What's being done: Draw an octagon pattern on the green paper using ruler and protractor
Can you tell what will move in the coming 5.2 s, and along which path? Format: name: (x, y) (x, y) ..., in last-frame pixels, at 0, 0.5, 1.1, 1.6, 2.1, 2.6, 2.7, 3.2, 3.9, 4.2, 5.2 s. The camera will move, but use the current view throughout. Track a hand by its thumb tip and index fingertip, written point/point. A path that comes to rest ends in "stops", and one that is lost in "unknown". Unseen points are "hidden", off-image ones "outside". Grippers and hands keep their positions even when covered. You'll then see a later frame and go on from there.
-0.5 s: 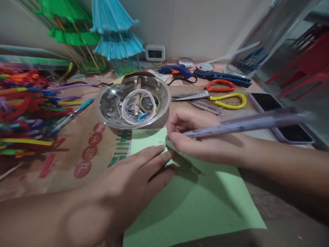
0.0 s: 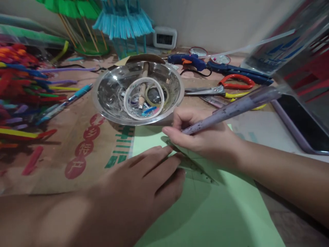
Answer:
purple pen: (226, 113) (228, 115) (228, 116) (228, 116) (233, 116) (232, 116) (232, 116) (228, 112) (223, 108) (225, 112) (220, 111)
left hand: (170, 188)/(181, 176) (170, 191)/(181, 178) (170, 191)/(181, 178) (170, 186)/(183, 175) (167, 189)/(181, 176) (170, 193)/(183, 177) (169, 191)/(182, 176) (167, 190)/(180, 175) (160, 188)/(180, 173) (162, 186)/(180, 174) (162, 191)/(180, 175)
right hand: (162, 131)/(182, 138) (160, 132)/(180, 138) (160, 133)/(180, 138) (160, 133)/(180, 139) (160, 132)/(181, 139) (160, 133)/(179, 139) (159, 133)/(180, 140) (167, 136)/(188, 143) (171, 137)/(193, 142) (170, 138)/(191, 144) (173, 142)/(192, 146)

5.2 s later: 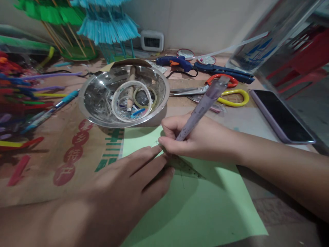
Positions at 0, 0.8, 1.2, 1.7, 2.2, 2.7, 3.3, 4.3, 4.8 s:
purple pen: (202, 110) (191, 115) (188, 115) (290, 93) (253, 138) (252, 143) (257, 138) (266, 133) (258, 134)
left hand: (151, 190)/(171, 173) (151, 188)/(167, 173) (149, 186)/(165, 174) (142, 183)/(171, 172) (149, 185)/(172, 170) (152, 183)/(174, 169) (155, 183)/(172, 174) (159, 182)/(173, 172) (158, 182)/(175, 175)
right hand: (161, 142)/(179, 144) (164, 148)/(182, 148) (165, 151)/(182, 149) (172, 131)/(189, 138) (179, 149)/(202, 157) (176, 152)/(198, 158) (187, 154)/(212, 162) (186, 157)/(214, 161) (188, 152)/(214, 161)

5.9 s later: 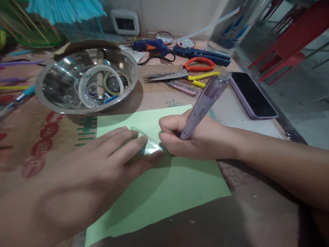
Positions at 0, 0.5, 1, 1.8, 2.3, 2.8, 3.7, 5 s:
purple pen: (203, 106) (201, 106) (199, 105) (199, 95) (222, 100) (171, 93) (173, 88) (178, 128)
right hand: (160, 140)/(180, 140) (160, 140)/(181, 140) (160, 139)/(181, 139) (160, 135)/(182, 136) (138, 121)/(152, 125) (125, 109)/(143, 117) (123, 100)/(139, 113) (170, 135)/(165, 117)

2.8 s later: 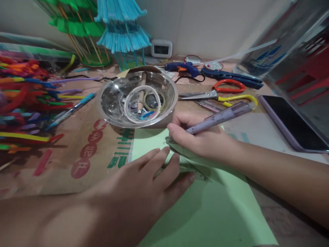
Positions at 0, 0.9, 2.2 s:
purple pen: (216, 119) (219, 116) (208, 149)
left hand: (169, 191)/(188, 176) (172, 190)/(187, 176) (127, 147)/(125, 132)
right hand: (165, 127)/(181, 137) (166, 120)/(177, 132) (198, 154)/(195, 136)

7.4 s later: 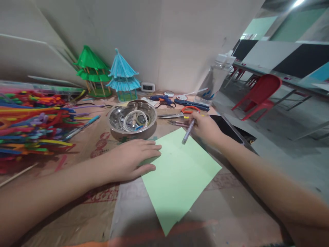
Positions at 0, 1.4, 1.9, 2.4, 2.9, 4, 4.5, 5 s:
purple pen: (189, 131) (182, 164) (192, 141) (184, 140) (174, 132) (180, 158) (180, 157) (186, 135)
clear plastic protractor: hidden (163, 154) (172, 147) (172, 147) (172, 147) (161, 145) (161, 146) (164, 146)
green paper sheet: (176, 172) (175, 169) (177, 167) (178, 169) (179, 159) (168, 161) (168, 161) (170, 159)
left hand: (156, 167)/(160, 157) (156, 158)/(159, 140) (154, 166)/(159, 146) (156, 170)/(162, 146) (152, 146)/(149, 134) (156, 164)/(155, 140) (153, 147)/(150, 135) (150, 145)/(149, 130)
right hand: (190, 123)/(189, 123) (169, 161)/(172, 157) (183, 136)/(185, 133) (188, 135)/(184, 131) (176, 130)/(170, 127) (170, 151)/(171, 149) (171, 152)/(170, 150) (181, 130)/(183, 124)

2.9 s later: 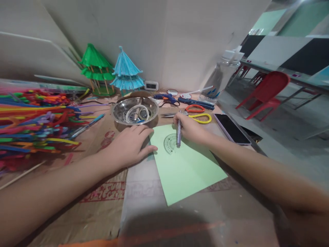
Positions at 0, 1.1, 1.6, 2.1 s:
purple pen: (179, 132) (185, 157) (185, 157) (191, 135)
green paper sheet: (184, 159) (173, 161) (173, 161) (175, 158)
left hand: (156, 145)/(153, 133) (161, 164)/(159, 139) (158, 147)/(155, 134) (154, 144)/(153, 129)
right hand: (180, 129)/(175, 126) (175, 150)/(176, 149) (176, 151)/(175, 150) (185, 129)/(188, 124)

